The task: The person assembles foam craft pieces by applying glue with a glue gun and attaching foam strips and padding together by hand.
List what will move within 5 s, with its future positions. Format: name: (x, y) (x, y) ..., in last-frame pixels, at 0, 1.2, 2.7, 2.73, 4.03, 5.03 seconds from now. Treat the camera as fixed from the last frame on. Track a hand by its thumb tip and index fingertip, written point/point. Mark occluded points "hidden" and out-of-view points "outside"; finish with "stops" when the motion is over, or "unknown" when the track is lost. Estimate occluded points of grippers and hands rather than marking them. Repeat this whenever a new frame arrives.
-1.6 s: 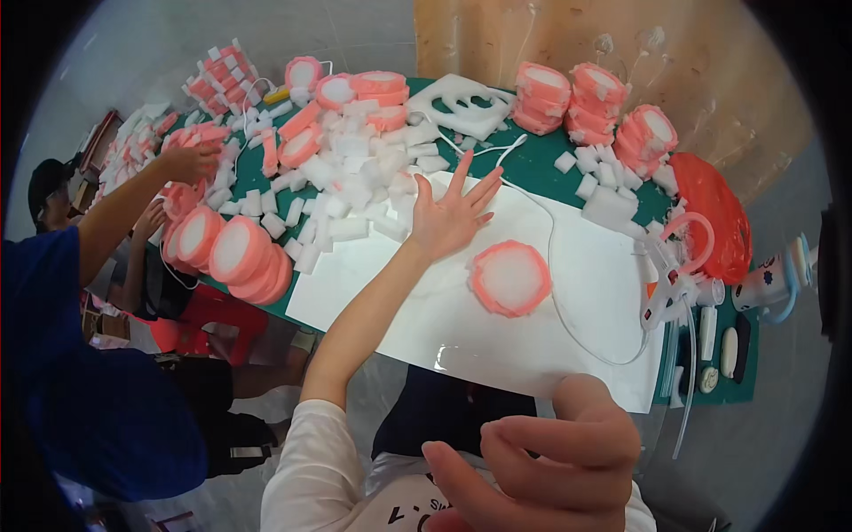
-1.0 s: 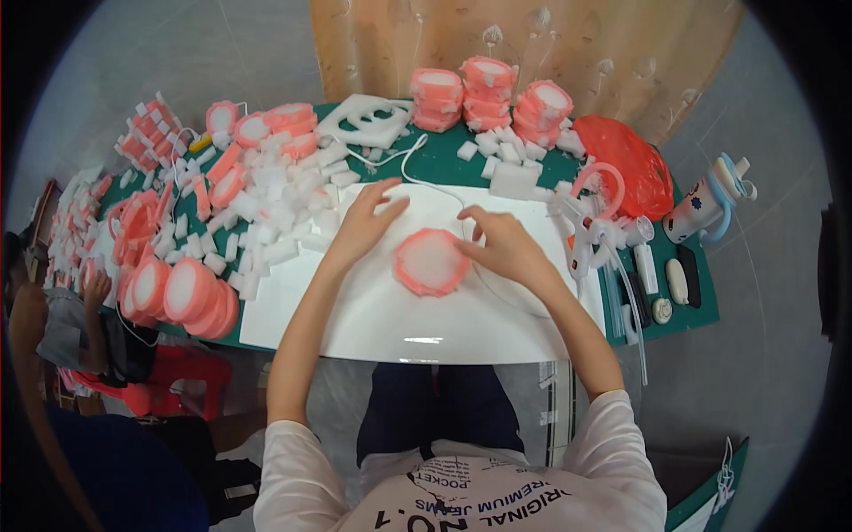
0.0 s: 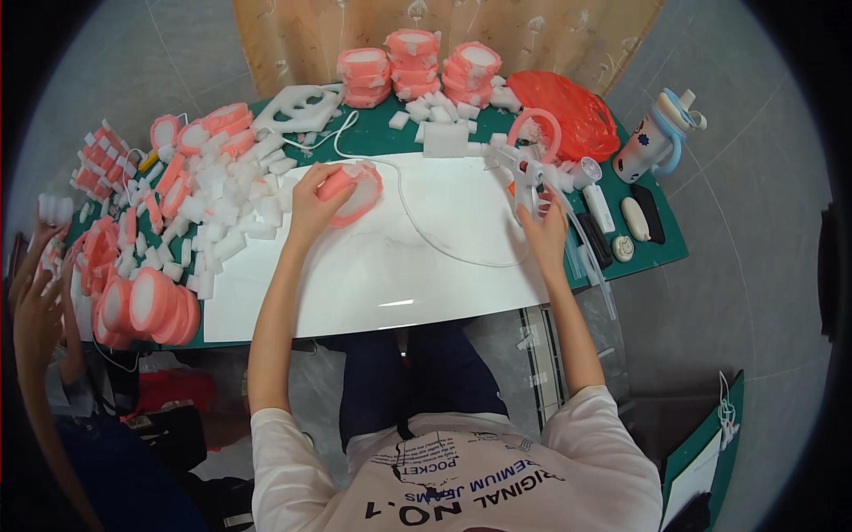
pink-rimmed foam disc: (351, 193) (353, 188) (352, 186) (350, 186) (347, 179) (325, 181)
white hot glue gun: (528, 178) (456, 205) (434, 196) (432, 194) (530, 180) (523, 186)
left hand: (350, 189)/(344, 168) (359, 198)/(350, 176) (360, 193)/(349, 174) (359, 193)/(348, 174) (354, 189)/(343, 172) (316, 175)/(314, 171)
right hand: (520, 208)/(541, 187) (449, 235)/(441, 226) (430, 228)/(434, 227) (431, 228)/(434, 227) (520, 204)/(528, 197) (456, 232)/(441, 227)

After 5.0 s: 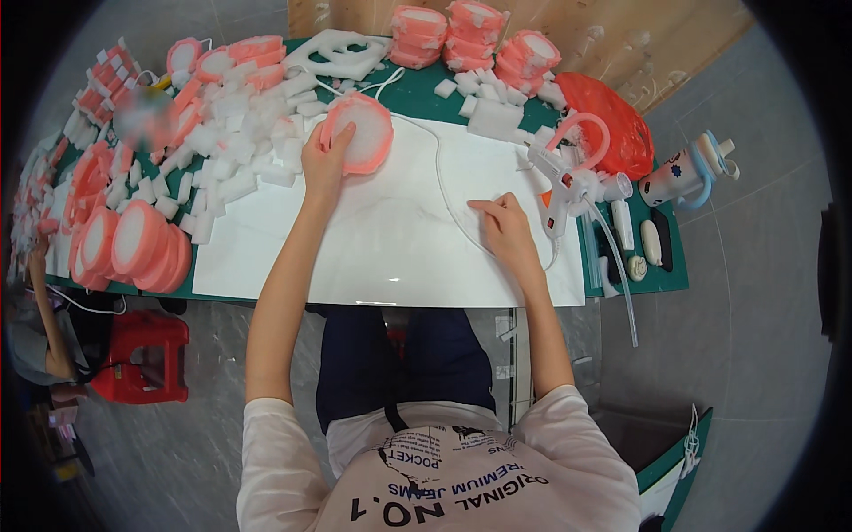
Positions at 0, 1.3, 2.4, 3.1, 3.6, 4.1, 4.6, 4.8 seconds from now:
pink-rimmed foam disc: (358, 133) (363, 134) (364, 136) (390, 138) (414, 138) (421, 150) stops
left hand: (351, 125)/(347, 119) (356, 125)/(353, 118) (356, 126)/(354, 117) (376, 161)/(379, 130) (394, 163)/(394, 131) (404, 171)/(411, 141) (394, 177)/(409, 146) (395, 180)/(411, 150)
right hand: (487, 216)/(472, 207) (487, 221)/(482, 206) (486, 219)/(484, 209) (565, 228)/(565, 243) (349, 210)/(340, 189) (320, 154)/(318, 144) (308, 148)/(311, 139) (304, 149)/(310, 137)

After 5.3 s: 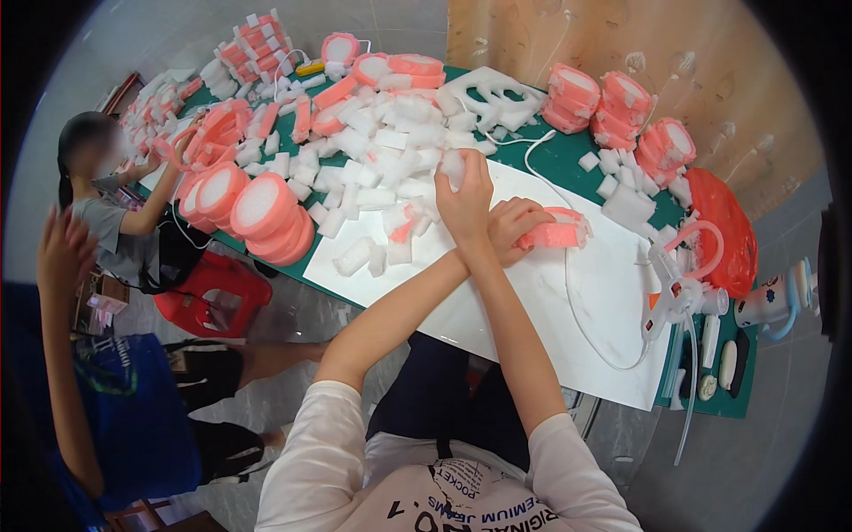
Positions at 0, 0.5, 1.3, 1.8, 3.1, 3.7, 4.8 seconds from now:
pink-rimmed foam disc: (554, 230) (557, 232) (554, 232) (555, 227) (547, 217) (522, 193) (516, 193)
small white foam block: (453, 169) (394, 249) (369, 251) (365, 233) (366, 213) (387, 179) (539, 172)
left hand: (525, 244)/(547, 221) (528, 244)/(551, 228) (530, 246)/(550, 227) (528, 243)/(548, 221) (524, 227)/(535, 204) (511, 206)/(508, 179) (519, 209)/(517, 182)
right hand: (445, 169)/(459, 154) (379, 270)/(363, 274) (355, 266)/(344, 259) (353, 246)/(349, 235) (354, 232)/(365, 201) (384, 206)/(402, 160) (548, 185)/(548, 160)

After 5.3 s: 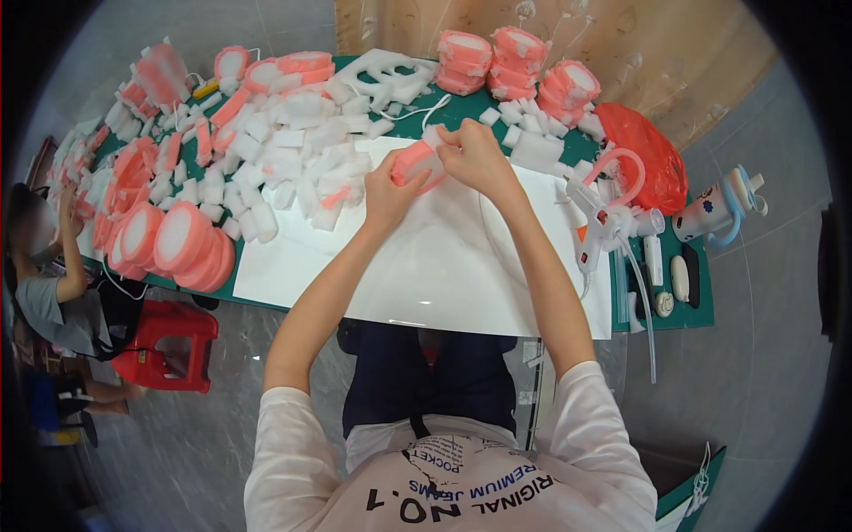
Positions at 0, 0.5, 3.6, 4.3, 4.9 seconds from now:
pink-rimmed foam disc: (418, 165) (440, 165) (430, 167) stops
small white foam block: (434, 137) (465, 149) (465, 153) (453, 154) (446, 147)
right hand: (441, 146)/(445, 138) (470, 154)/(468, 144) unknown

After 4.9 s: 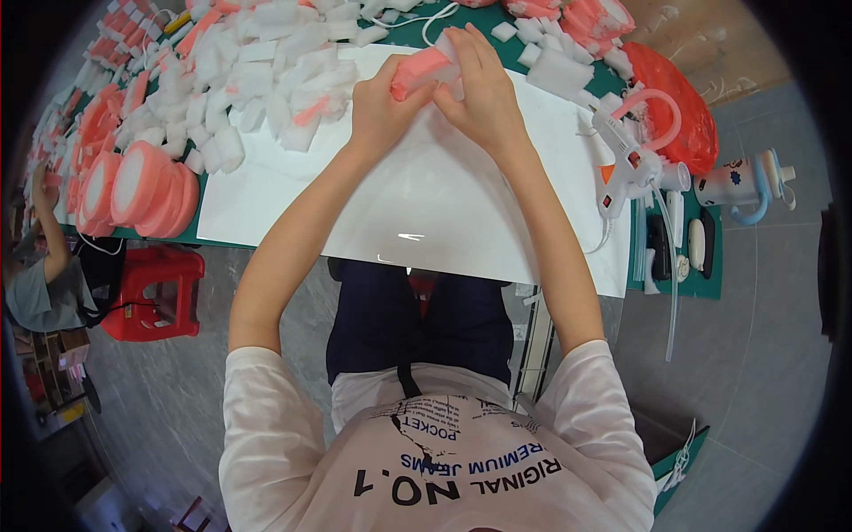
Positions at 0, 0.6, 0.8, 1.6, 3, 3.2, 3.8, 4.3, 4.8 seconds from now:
pink-rimmed foam disc: (423, 74) (425, 74) (425, 77) (423, 72) (426, 74) (424, 72) (412, 59) (433, 78) (434, 80)
small white foam block: (449, 53) (454, 60) (451, 55) hidden (449, 40) (452, 33) (439, 112) (435, 131) (436, 132)
left hand: (437, 87)/(417, 68) (436, 91)/(421, 68) (434, 89)/(418, 67) (423, 91)/(410, 61) (435, 94)/(419, 61) (423, 89)/(398, 48) (402, 57)/(357, 16) (433, 84)/(421, 45) (430, 88)/(419, 55)
right hand: (446, 85)/(452, 35) (448, 93)/(460, 35) (443, 94)/(458, 38) (440, 56)/(440, 16) (460, 32)/(444, 23) (552, 168)/(557, 141) (623, 212)/(646, 199) (598, 182)/(606, 173) (594, 190)/(593, 164)

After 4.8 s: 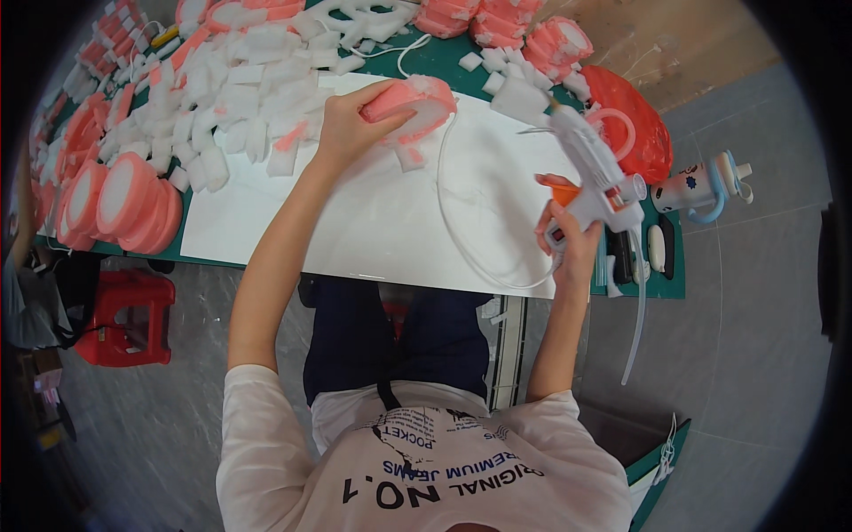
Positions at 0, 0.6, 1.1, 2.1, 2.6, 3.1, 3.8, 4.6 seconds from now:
white hot glue gun: (596, 176) (510, 150) (509, 147) (516, 156) (517, 159) (601, 183) (595, 174) (582, 184)
right hand: (555, 204)/(554, 181) (481, 190)/(487, 164) (481, 190)/(484, 164) (489, 202)/(490, 178) (488, 206)/(486, 185) (563, 203)/(562, 191) (570, 187)/(577, 186) (427, 238)/(436, 204)

